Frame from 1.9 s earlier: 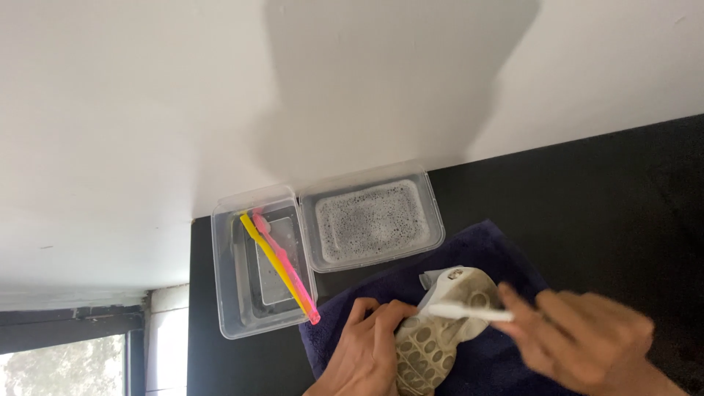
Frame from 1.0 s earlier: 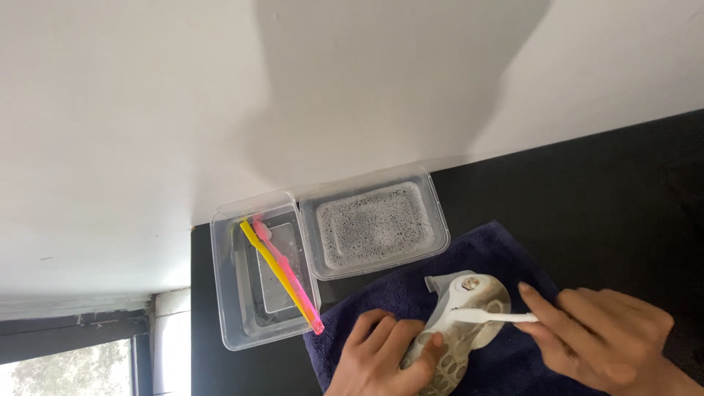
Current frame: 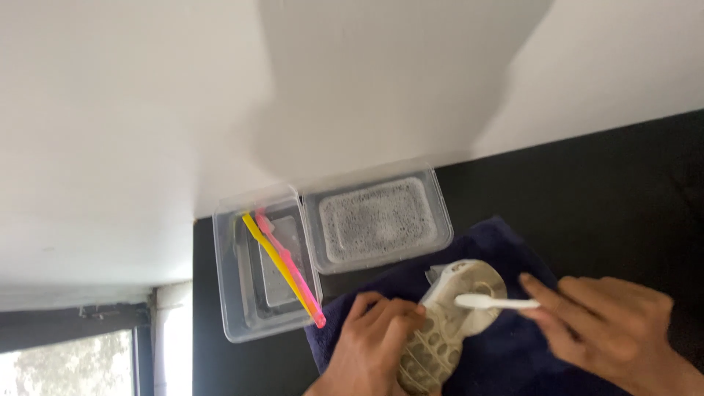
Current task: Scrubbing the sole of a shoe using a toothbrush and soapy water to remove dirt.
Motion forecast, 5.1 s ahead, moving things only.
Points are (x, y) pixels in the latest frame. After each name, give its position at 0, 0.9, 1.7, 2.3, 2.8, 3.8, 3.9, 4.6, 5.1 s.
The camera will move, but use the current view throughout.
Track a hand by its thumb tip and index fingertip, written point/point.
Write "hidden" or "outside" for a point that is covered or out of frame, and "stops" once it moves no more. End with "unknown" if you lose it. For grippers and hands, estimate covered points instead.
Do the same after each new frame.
white and green toothbrush: (526, 304) (517, 314) (515, 306) (525, 259) (547, 270) (551, 325) (552, 331) (622, 313) (573, 373)
small white shoe: (448, 323) (445, 317) (446, 319) (448, 329) (463, 346) (410, 379) (408, 383) (463, 374) (429, 376)
dark blue towel: (497, 346) (497, 346) (497, 346) (497, 346) (488, 285) (445, 343) (443, 346) (491, 323) (463, 348)
left hand: (453, 390)/(423, 326) outside/(416, 318) (448, 394)/(420, 319) (420, 377)/(415, 318) outside/(435, 334) outside/(442, 330) outside/(435, 334) outside/(454, 342) outside/(438, 335)
right hand: (522, 303)/(523, 282) (512, 316)/(513, 288) (504, 304)/(512, 281) (523, 276)/(517, 241) (524, 303)/(501, 276) outside/(471, 393) outside/(471, 386) (546, 309)/(518, 312) (526, 355)/(490, 353)

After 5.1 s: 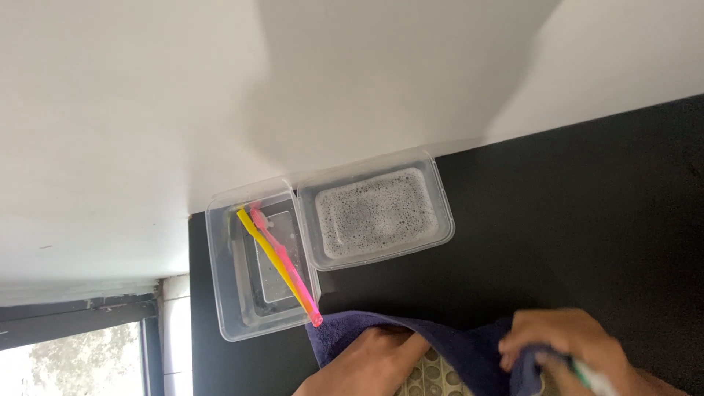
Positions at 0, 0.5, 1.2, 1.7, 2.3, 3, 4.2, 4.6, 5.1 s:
white and green toothbrush: (588, 376) (617, 369) (607, 346) (603, 334) (648, 387) (532, 369) (621, 309) (539, 295) (653, 239)
small white shoe: (435, 376) (435, 375) (437, 361) (423, 367) (472, 367) (439, 372) (481, 358) (440, 320) (442, 321)
dark blue towel: (471, 348) (471, 347) (473, 334) (454, 336) (480, 313) (462, 337) (512, 346) stops
left hand: outside/(444, 333) outside/(437, 347) outside/(449, 319) outside/(441, 316) outside/(451, 334) outside/(441, 348) outside/(440, 339) (443, 387)/(407, 305) (443, 381)/(409, 304)
right hand: (538, 357)/(499, 352) (546, 357)/(513, 368) (561, 394)/(536, 384) (527, 384)/(486, 360) (570, 342)/(542, 315) (481, 351)/(477, 338) (569, 291)/(546, 248) (507, 354)/(513, 240) (585, 249)/(603, 233)

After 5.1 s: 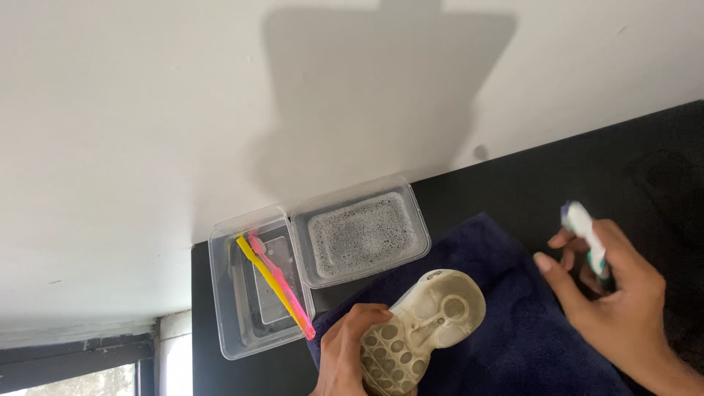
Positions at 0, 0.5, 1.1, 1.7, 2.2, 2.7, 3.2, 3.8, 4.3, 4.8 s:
white and green toothbrush: (592, 244) (546, 256) (279, 240) (334, 243) (416, 226) (477, 227) (460, 230) (505, 277) (529, 293) (527, 310)
small white shoe: (418, 328) (435, 332) (419, 362) (425, 355) (432, 340) (429, 344) (425, 315) (421, 324) (431, 327) (434, 328)
left hand: (420, 382)/(388, 315) (424, 392)/(411, 319) outside/(412, 327) (404, 383)/(412, 318) outside/(414, 320) outside/(406, 323) (404, 371)/(398, 286) (415, 364)/(395, 304) (416, 354)/(414, 309) (433, 359)/(412, 326)
right hand: (540, 258)/(552, 242) (546, 259)/(541, 217) (311, 235)/(307, 236) (394, 241)/(341, 231) (427, 234)/(424, 220) (483, 241)/(469, 221) (480, 249)/(457, 220) (515, 275)/(496, 261) (501, 312)/(514, 282) (497, 329)/(521, 293)

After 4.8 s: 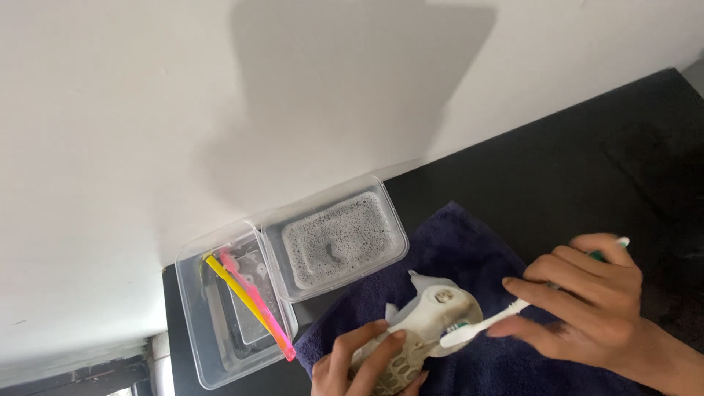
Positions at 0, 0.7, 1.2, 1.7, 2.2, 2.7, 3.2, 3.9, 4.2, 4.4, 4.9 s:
white and green toothbrush: (515, 308) (510, 300) (508, 301) (509, 304) (516, 299) (502, 305) (512, 307) (506, 313) (503, 314) (510, 309) (496, 300)
left hand: (425, 364)/(399, 333) (418, 361)/(390, 305) (417, 358)/(395, 306) (415, 358)/(397, 307) (417, 361)/(396, 307) (416, 360)/(396, 305) (414, 361)/(396, 308) stops
right hand: (485, 331)/(507, 289) (482, 312)/(503, 283) (485, 312)/(500, 285) (485, 317)/(503, 286) (490, 311)/(508, 280) (477, 318)/(496, 285) (491, 320)/(503, 288) (481, 325)/(501, 293) (476, 329)/(499, 295) (482, 321)/(506, 289) (467, 315)/(489, 283)

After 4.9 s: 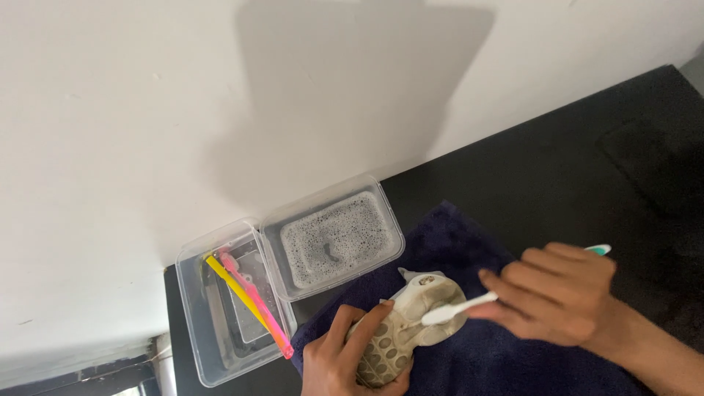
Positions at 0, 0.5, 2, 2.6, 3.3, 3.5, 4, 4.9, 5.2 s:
white and green toothbrush: (488, 297) (499, 308) (493, 303) (490, 311) (496, 301) (508, 310) (504, 300) (496, 297) (494, 302)
right hand: (460, 312)/(482, 280) (473, 321)/(491, 288) (467, 319)/(487, 282) (466, 326)/(487, 290) (474, 316)/(497, 281) (482, 321)/(506, 287) (473, 308)/(502, 278) (467, 310)/(493, 280) (467, 310)/(493, 283)

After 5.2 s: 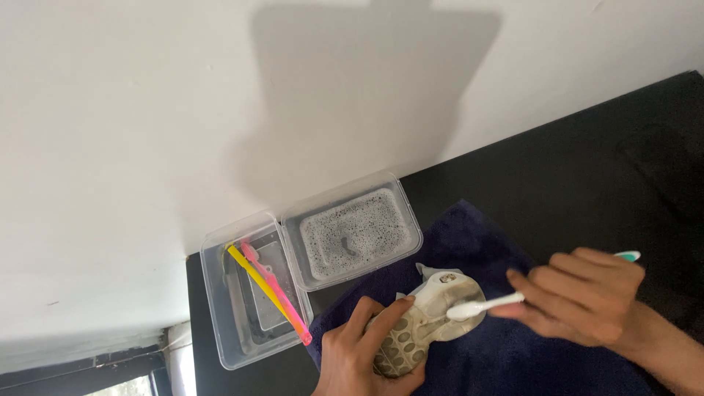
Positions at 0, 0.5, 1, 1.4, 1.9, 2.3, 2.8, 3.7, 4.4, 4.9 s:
white and green toothbrush: (514, 298) (514, 296) (516, 292) (521, 290) (524, 284) (514, 262) (496, 248) (493, 303) (488, 302) (514, 370)
small white shoe: (424, 321) (423, 320) (424, 320) (421, 318) (422, 319) (420, 320) (420, 322) (417, 325) (416, 327) (408, 327)
dark blue towel: (486, 341) (486, 341) (486, 341) (486, 341) (486, 341) (486, 341) (486, 341) (474, 349) (479, 351) (463, 336)
right hand: (487, 305)/(513, 280) (489, 306)/(513, 280) (489, 303)/(514, 277) (496, 299)/(521, 273) (507, 299)/(523, 268) (508, 267)/(496, 225) (493, 262)/(487, 216) (455, 337)/(472, 273) (461, 332)/(459, 266) (455, 352)/(472, 341)

